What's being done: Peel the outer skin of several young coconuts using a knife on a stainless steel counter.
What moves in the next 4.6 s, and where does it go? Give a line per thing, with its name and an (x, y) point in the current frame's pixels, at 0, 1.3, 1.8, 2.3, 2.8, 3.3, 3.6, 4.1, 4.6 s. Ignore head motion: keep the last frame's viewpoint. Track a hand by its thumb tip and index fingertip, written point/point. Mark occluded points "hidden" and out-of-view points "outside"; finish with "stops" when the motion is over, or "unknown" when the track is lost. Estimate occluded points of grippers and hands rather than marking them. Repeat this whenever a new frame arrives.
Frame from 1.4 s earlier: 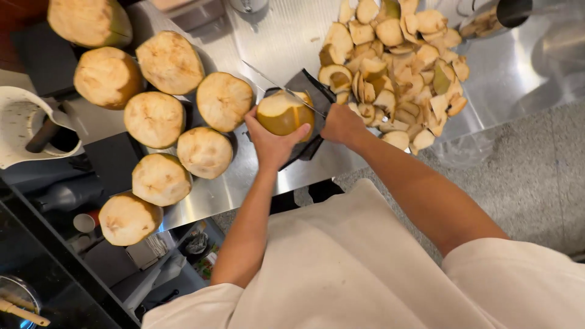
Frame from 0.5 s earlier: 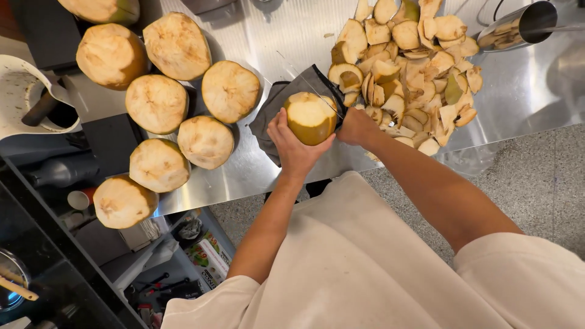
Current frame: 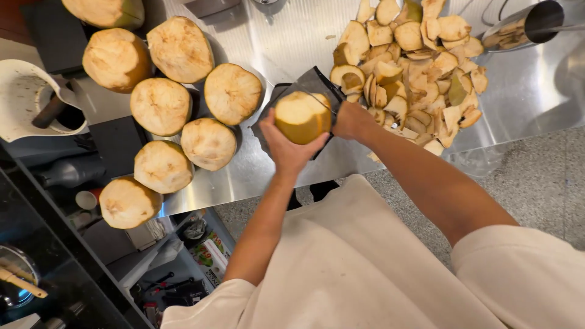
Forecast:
partly peeled young coconut: (303, 117) (280, 155) (275, 151) (302, 158) (307, 158) (301, 129) (297, 121) stops
long black-handled knife: (320, 101) (318, 144) (363, 128) (388, 117) (341, 105) (354, 105) (344, 102) (313, 109) (319, 114)
pale round husk slice: hidden (325, 112) (353, 87) (352, 79) stops
left hand: (324, 133)/(272, 110) (293, 177)/(254, 138) (287, 175)/(249, 136) (317, 183)/(274, 140) (324, 193)/(279, 140) (302, 145)/(280, 102) (313, 143)/(275, 104) (316, 146)/(270, 102) (316, 144)/(269, 101)
right hand: (333, 131)/(341, 120) (317, 159)/(324, 160) (361, 158)/(358, 174) (369, 156)/(371, 173) (324, 141)/(332, 147) (326, 142)/(332, 151) (334, 139)/(327, 146) (328, 149)/(339, 164) (333, 155)/(337, 169)

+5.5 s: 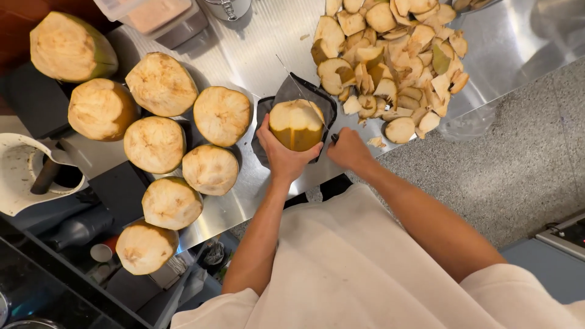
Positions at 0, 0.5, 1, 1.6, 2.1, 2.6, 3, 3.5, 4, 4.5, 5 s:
partly peeled young coconut: (296, 125) (298, 118) (300, 122) (298, 121) (294, 125) (294, 117) (299, 129) (300, 125) (292, 113) (291, 118) (292, 136)
long black-handled knife: (309, 101) (318, 108) (321, 109) (315, 104) (310, 103) (311, 96) (311, 105) (311, 99) (306, 93) (303, 97) (307, 106)
dark gray cloth: (296, 119) (296, 119) (296, 119) (296, 119) (296, 119) (296, 126) (283, 125) (287, 121) (298, 127) (293, 124) (288, 122)
left hand: (319, 146)/(267, 117) (317, 134)/(266, 108) (320, 145)/(270, 111) (321, 135)/(268, 109) (321, 142)/(268, 118) (314, 129)/(262, 108) (324, 142)/(269, 123) (322, 138)/(266, 120) (310, 118)/(264, 108) (312, 129)/(259, 112) (317, 155)/(263, 131)
right hand: (332, 145)/(341, 146) (329, 139)/(339, 137) (336, 155)/(343, 156) (332, 144)/(340, 143) (328, 146)/(340, 137) (331, 142)/(342, 133) (331, 146)/(342, 138) (325, 138)/(329, 128) (328, 132)/(332, 125) (326, 135)/(333, 129) (330, 145)/(339, 143)

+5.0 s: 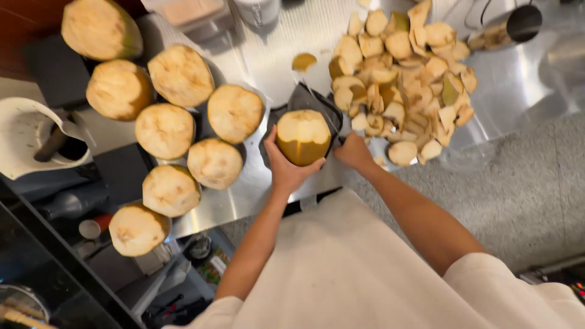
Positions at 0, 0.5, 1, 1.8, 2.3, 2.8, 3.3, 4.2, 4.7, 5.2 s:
partly peeled young coconut: (303, 137) (304, 150) (301, 150) (300, 150) (299, 149) (299, 149) (309, 152) (330, 138) (328, 125) (328, 123)
long black-handled knife: (322, 111) (317, 88) (351, 109) (330, 107) (350, 101) (346, 104) (356, 110) (356, 113) (343, 114) (348, 131)
dark gray cloth: (302, 123) (307, 124) (307, 124) (307, 124) (307, 124) (307, 124) (307, 124) (296, 134) (299, 121) (299, 121)
green-skinned husk slice: (303, 62) (303, 62) (303, 62) (319, 49) (330, 53) (352, 52) (367, 44) stops
left hand: (325, 160)/(277, 128) (324, 174)/(276, 142) (319, 175)/(273, 141) (314, 179)/(273, 138) (313, 177)/(271, 139) (314, 175)/(272, 137) (316, 183)/(282, 134) (335, 136)/(308, 118) (324, 117)/(308, 107) (324, 116)/(309, 104)
right hand: (338, 153)/(347, 152) (327, 114)/(336, 119) (352, 132)/(351, 148) (332, 136)/(337, 150) (346, 120)/(345, 138) (344, 126)/(347, 142) (351, 139)/(342, 144) (358, 156)/(362, 166) (352, 156)/(356, 168) (349, 165)/(354, 174)

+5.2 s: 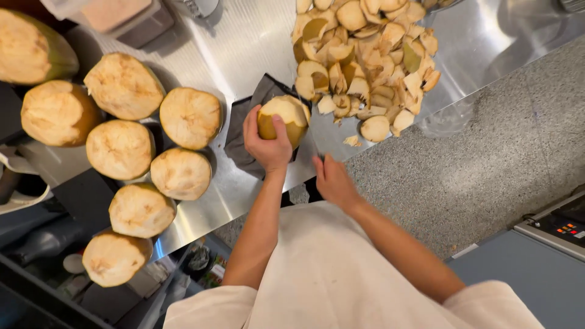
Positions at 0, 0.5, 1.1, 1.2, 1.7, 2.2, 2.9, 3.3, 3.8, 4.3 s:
partly peeled young coconut: (283, 121) (279, 115) (283, 121) (284, 118) (264, 101) (269, 103) (273, 113) (270, 114) (261, 114) (267, 114)
long black-handled knife: (308, 123) (304, 111) (307, 110) (310, 108) (288, 85) (291, 90) (296, 101) (296, 116) (286, 111) (299, 116)
dark gray cloth: (261, 122) (261, 122) (261, 122) (261, 122) (257, 117) (258, 112) (266, 121) (253, 116) (262, 120) (255, 112)
left hand: (276, 114)/(259, 103) (270, 112)/(254, 103) (283, 122)/(259, 108) (284, 128)/(259, 113) (254, 78)/(239, 84) (264, 79)/(243, 82) (272, 97)/(252, 95) (273, 116)/(247, 105) (252, 110)/(237, 102) (262, 120)/(240, 108)
right hand: (315, 158)/(322, 166) (312, 145)/(321, 153) (314, 145)/(324, 150) (317, 146)/(324, 154) (301, 130)/(307, 132) (301, 138)/(307, 143) (301, 144)/(308, 155) (302, 157)/(305, 166) (291, 148)/(299, 154) (311, 158)/(305, 165)

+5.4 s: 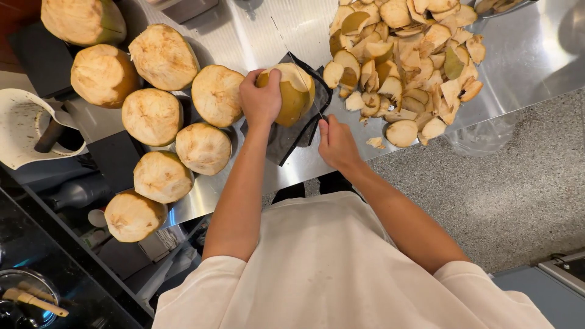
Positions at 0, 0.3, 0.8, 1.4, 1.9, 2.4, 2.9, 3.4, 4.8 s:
partly peeled young coconut: (287, 93) (287, 95) (294, 92) (289, 98) (291, 98) (284, 102) (284, 102) (286, 93) (301, 110)
long black-handled knife: (303, 80) (302, 79) (316, 83) (312, 91) (315, 90) (315, 109) (312, 108) (305, 106) (327, 113)
dark gray cloth: (289, 117) (288, 110) (288, 110) (288, 110) (278, 100) (287, 114) (287, 114) (287, 114) (274, 95)
left hand: (274, 70)/(268, 72) (273, 70)/(266, 71) (283, 73)/(271, 69) (278, 80)/(268, 75) (285, 94)/(268, 79) (333, 47)/(320, 47) (356, 79)/(333, 85) (323, 63)/(318, 54) (310, 105)/(283, 89)
right hand: (321, 120)/(327, 130) (318, 122)/(325, 129) (318, 110)/(325, 122) (315, 131)/(322, 142) (318, 132)/(321, 139) (313, 133)/(318, 142) (313, 128)/(316, 143) (308, 129)/(312, 143) (323, 153)/(322, 164)

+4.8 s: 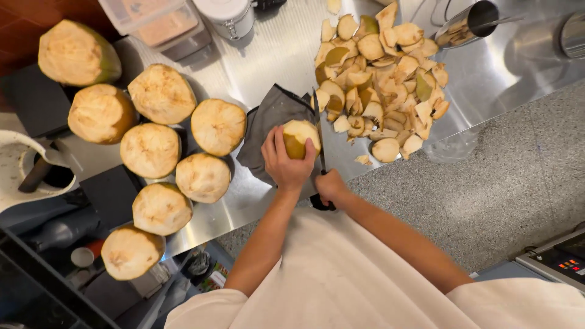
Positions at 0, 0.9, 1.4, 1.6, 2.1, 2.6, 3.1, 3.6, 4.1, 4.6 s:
partly peeled young coconut: (299, 142) (290, 134) (297, 146) (295, 141) (296, 128) (292, 128) (289, 120) (296, 137) (292, 128) (297, 137)
long black-handled knife: (320, 142) (314, 132) (321, 140) (314, 132) (317, 121) (312, 124) (312, 115) (311, 117) (306, 113) (307, 121)
dark gray cloth: (274, 131) (270, 137) (270, 137) (270, 137) (287, 135) (288, 134) (285, 139) (284, 136) stops
left hand: (308, 138)/(283, 125) (295, 133)/(274, 123) (310, 155)/(285, 140) (306, 143)/(282, 130) (299, 107)/(283, 106) (307, 127)/(275, 113) (301, 111)/(274, 102) (316, 152)/(285, 136) (311, 129)/(278, 112) (311, 142)/(280, 123)
right hand: (319, 178)/(319, 189) (311, 169)/(313, 181) (323, 178)/(328, 191) (319, 174)/(322, 185) (316, 158)/(319, 169) (310, 164)/(314, 173) (306, 154)/(311, 166) (314, 154)/(325, 169) (320, 146)/(325, 153) (318, 155)/(325, 158)

